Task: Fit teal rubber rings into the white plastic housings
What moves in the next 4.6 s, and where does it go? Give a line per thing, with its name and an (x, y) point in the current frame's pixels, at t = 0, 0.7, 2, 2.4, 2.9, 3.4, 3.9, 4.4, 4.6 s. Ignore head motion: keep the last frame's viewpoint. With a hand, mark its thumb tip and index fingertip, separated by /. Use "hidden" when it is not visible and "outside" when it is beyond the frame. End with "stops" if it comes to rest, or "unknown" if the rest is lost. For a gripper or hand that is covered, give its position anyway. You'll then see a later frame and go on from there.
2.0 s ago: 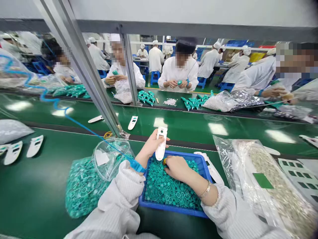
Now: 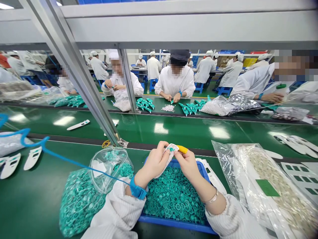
white plastic housing: (166, 159) (150, 133) hidden (88, 130) stops
white plastic housing: (214, 177) (214, 177) (142, 137) (162, 150) (168, 163) (167, 161) (165, 164) (166, 159) (167, 158)
teal rubber ring: (172, 149) (150, 125) hidden hidden hidden hidden hidden hidden hidden
teal rubber ring: hidden hidden hidden (168, 151) (169, 145) (171, 146) stops
left hand: (169, 150)/(170, 147) (151, 125)/(150, 124) (142, 130)/(142, 127) (166, 144)/(168, 140) (174, 152)/(177, 146) (172, 148)/(177, 147) (171, 146)/(175, 146) (172, 146)/(175, 144) (172, 148)/(175, 144)
right hand: (173, 150)/(169, 148) (218, 160)/(212, 153) (160, 180)/(159, 180) (168, 152)/(165, 149) (173, 149)/(170, 144) (174, 149)/(175, 144) (174, 151)/(172, 143) (175, 149)/(174, 139) (174, 148)/(170, 144)

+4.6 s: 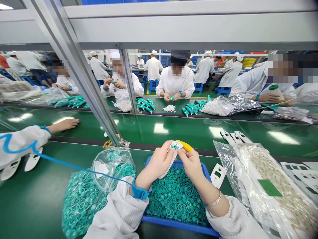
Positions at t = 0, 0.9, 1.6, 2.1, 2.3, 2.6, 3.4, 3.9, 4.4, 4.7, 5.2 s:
white plastic housing: (170, 159) (154, 131) (145, 132) (132, 133) stops
white plastic housing: (218, 175) (218, 175) (220, 175) (182, 152) (154, 149) (154, 148) (174, 175) (178, 164) (181, 167) (158, 144) hidden
white plastic housing: hidden hidden hidden hidden hidden hidden (210, 149) (210, 149) (210, 149) (210, 149) (197, 142)
teal rubber ring: (175, 147) (154, 121) hidden hidden hidden hidden hidden hidden hidden hidden hidden
teal rubber ring: hidden hidden hidden hidden hidden hidden (179, 154) (181, 156) (181, 158) (160, 132) hidden
left hand: (175, 149)/(177, 145) (156, 122)/(157, 121) (158, 119)/(155, 116) (187, 158)/(186, 142) (158, 140)/(158, 136) (158, 139)/(157, 135) (182, 156)/(188, 154) (178, 158)/(177, 155) (179, 159)/(181, 158) (158, 131)/(158, 130) (150, 123)/(147, 120)
right hand: (177, 148)/(172, 145) (212, 159)/(209, 149) (215, 180)/(216, 178) (181, 162)/(177, 160) (169, 174)/(164, 173) (170, 184)/(166, 183) (183, 156)/(187, 150) (182, 157)/(177, 154) (182, 159)/(177, 156) (192, 148)/(187, 140) (197, 146)/(195, 145)

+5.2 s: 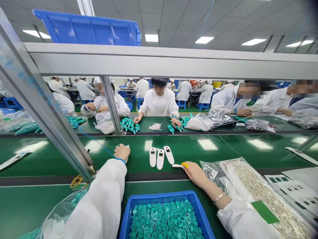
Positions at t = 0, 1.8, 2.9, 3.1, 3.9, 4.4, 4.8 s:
white plastic housing: (153, 157) (150, 191) outside outside hidden hidden hidden
white plastic housing: (160, 159) (148, 194) (134, 196) stops
white plastic housing: (169, 155) (198, 183) hidden hidden (203, 203) stops
white plastic housing: (181, 166) (218, 215) stops
teal rubber ring: hidden hidden (162, 202) (163, 201) (157, 196) (157, 199) (158, 196)
left hand: (133, 146)/(129, 143) (145, 190)/(144, 184) (143, 179)/(149, 175) (149, 186)/(156, 180) (155, 198)/(162, 187) (155, 194)/(162, 186) (160, 197)/(167, 194)
right hand: (183, 168)/(181, 166) (192, 179)/(192, 173) (162, 201)/(157, 201) (163, 200)/(159, 198) (165, 198)/(162, 197) (161, 203)/(158, 197) (165, 197)/(166, 187)

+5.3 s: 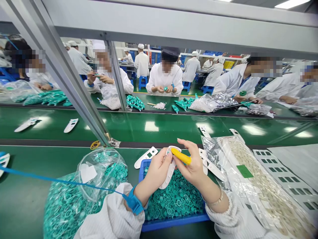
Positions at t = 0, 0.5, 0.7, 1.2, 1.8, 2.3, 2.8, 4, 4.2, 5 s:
white plastic housing: (168, 168) (174, 162) (175, 159) (192, 158) (144, 126) (116, 123) stops
white plastic housing: (146, 157) (146, 157) (146, 157) (146, 157) (146, 157) (146, 156) (153, 139) (164, 174) (163, 169) (166, 162)
left hand: (172, 152)/(177, 153) (171, 153)/(172, 153) (171, 153)/(172, 153) (171, 154)/(171, 153) (142, 125)/(139, 123) (151, 141)/(148, 141) (156, 134)/(157, 131) (169, 157)/(169, 157) (166, 154)/(169, 155) (165, 153)/(165, 151)
right hand: (176, 156)/(178, 141) (174, 153)/(169, 154) (175, 154)/(170, 155) (175, 153)/(169, 152) (165, 170)/(163, 172) (163, 174)/(161, 172) (162, 172)/(162, 174) (169, 158)/(166, 154) (170, 157)/(166, 148) (169, 155)/(163, 153)

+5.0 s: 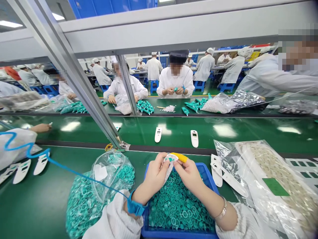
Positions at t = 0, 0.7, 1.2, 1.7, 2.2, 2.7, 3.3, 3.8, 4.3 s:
white plastic housing: (168, 167) (100, 143) (65, 130) stops
white plastic housing: (158, 135) (158, 135) (149, 136) (148, 171) (161, 188) (163, 190) (160, 186) (160, 191) (157, 190)
left hand: (169, 158)/(170, 156) (145, 126)/(141, 124) (153, 134)/(150, 131) (158, 140)/(158, 134) (168, 172)/(169, 161) (169, 172)/(171, 160) (169, 172)/(170, 158) (171, 173)/(172, 159) (169, 167)/(170, 159)
right hand: (173, 161)/(167, 158) (169, 177)/(169, 180) (168, 180)/(168, 181) (168, 176)/(165, 176) (173, 161)/(171, 161) (172, 164)/(169, 162) (175, 161)/(169, 156) (170, 165)/(167, 161) (171, 166)/(166, 163)

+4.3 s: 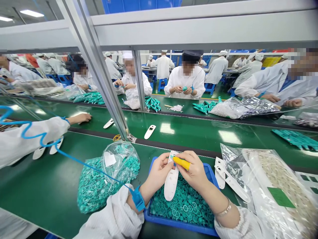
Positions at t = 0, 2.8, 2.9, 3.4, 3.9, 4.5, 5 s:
white plastic housing: (172, 177) (132, 122) stops
white plastic housing: (150, 131) (158, 153) (164, 156) (175, 162) (174, 164) (173, 170) (173, 167)
teal rubber ring: hidden hidden (184, 151) (186, 153) (179, 152) (177, 155) (177, 155)
left hand: (176, 163)/(176, 156) (162, 141)/(167, 142) (167, 145)/(172, 145) (176, 151)/(180, 151) (180, 155)/(184, 151) (180, 157)/(183, 155) (177, 155)/(181, 152)

